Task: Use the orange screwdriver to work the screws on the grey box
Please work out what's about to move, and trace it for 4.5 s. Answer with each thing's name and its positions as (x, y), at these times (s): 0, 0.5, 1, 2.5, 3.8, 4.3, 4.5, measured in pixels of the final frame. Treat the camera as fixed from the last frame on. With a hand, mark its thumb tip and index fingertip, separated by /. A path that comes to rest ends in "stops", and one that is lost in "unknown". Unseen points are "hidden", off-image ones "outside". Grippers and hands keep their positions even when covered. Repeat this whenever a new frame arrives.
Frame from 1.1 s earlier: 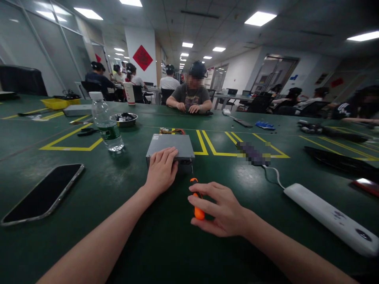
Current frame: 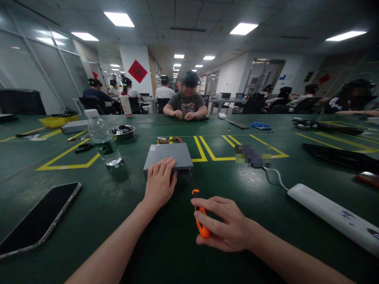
orange and black screwdriver: (199, 210) (200, 209) (201, 209) (200, 212) (201, 205) (205, 210) (208, 202)
right hand: (202, 241)/(196, 218) (204, 240)/(195, 217) (205, 239)/(195, 219) (196, 247)/(197, 221) (203, 221)/(194, 212) (205, 218)/(200, 210) (206, 212)/(201, 208)

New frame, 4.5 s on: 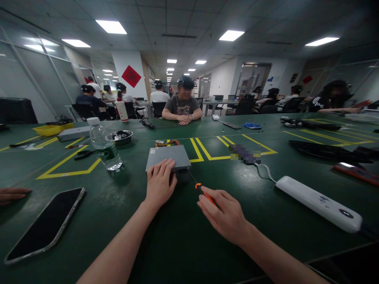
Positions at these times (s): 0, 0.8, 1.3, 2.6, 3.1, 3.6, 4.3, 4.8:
orange and black screwdriver: (205, 195) (201, 198) (192, 203) (184, 203) (186, 206) (183, 206) (183, 206) (186, 206)
right hand: (204, 204)/(199, 200) (202, 203)/(198, 202) (196, 211)/(192, 212) (181, 225)/(178, 215) (188, 230)/(184, 207) (188, 236)/(182, 208) (186, 231)/(178, 212) (190, 238)/(180, 214)

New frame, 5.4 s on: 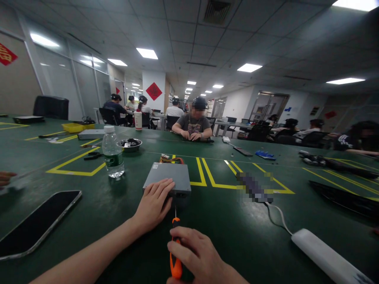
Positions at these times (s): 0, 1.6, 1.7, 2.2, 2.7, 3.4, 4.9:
right hand: outside/(169, 248) (168, 264)/(169, 233) (168, 268)/(166, 245) outside/(163, 253) outside/(161, 252) outside/(169, 250) (172, 277)/(167, 248)

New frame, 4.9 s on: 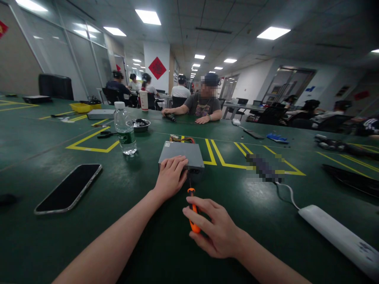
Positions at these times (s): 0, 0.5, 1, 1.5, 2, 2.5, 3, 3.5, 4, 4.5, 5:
orange and black screwdriver: (192, 207) (192, 205) (192, 207) (191, 208) (193, 209) (194, 210) (201, 215) (201, 254) (216, 258) (215, 256) (214, 260)
left hand: (186, 171)/(189, 162) (186, 171)/(189, 162) (186, 171)/(189, 162) (186, 171)/(189, 162) (185, 171)/(190, 162) (186, 171)/(190, 162) (184, 174)/(189, 166) (181, 189)/(186, 180) stops
right hand: (194, 232)/(188, 211) (196, 231)/(188, 209) (194, 235)/(188, 213) (189, 239)/(185, 215) (188, 243)/(188, 213) (187, 240)/(190, 215) (199, 218)/(197, 210) (203, 257)/(199, 248) (218, 264)/(217, 256) (216, 262)/(209, 252) (214, 278)/(213, 244)

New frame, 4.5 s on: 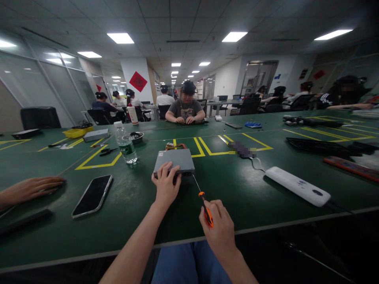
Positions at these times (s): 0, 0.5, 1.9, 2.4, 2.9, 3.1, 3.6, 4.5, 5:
orange and black screwdriver: (205, 206) (203, 204) (198, 203) (199, 202) (202, 202) (205, 202) (208, 200) (205, 203) (205, 202)
right hand: (206, 208)/(202, 205) (204, 212)/(201, 196) (198, 219)/(196, 200) (202, 216)/(198, 208) (204, 212)/(200, 200) (202, 210)/(202, 199) (207, 208)/(205, 199) (204, 206)/(204, 200) (204, 206)/(200, 199)

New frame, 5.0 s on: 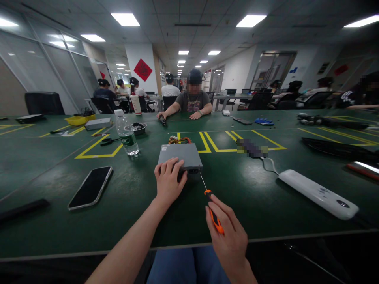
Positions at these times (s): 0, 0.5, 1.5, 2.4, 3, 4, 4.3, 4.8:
orange and black screwdriver: (213, 207) (213, 207) (197, 206) (193, 210) (194, 209) (198, 208) stops
right hand: (212, 210)/(208, 203) (211, 215)/(212, 204) (198, 216)/(191, 208) (191, 224)/(191, 206) (192, 222)/(187, 212) (195, 209)/(194, 203) (200, 207)/(198, 201) (200, 210)/(195, 204)

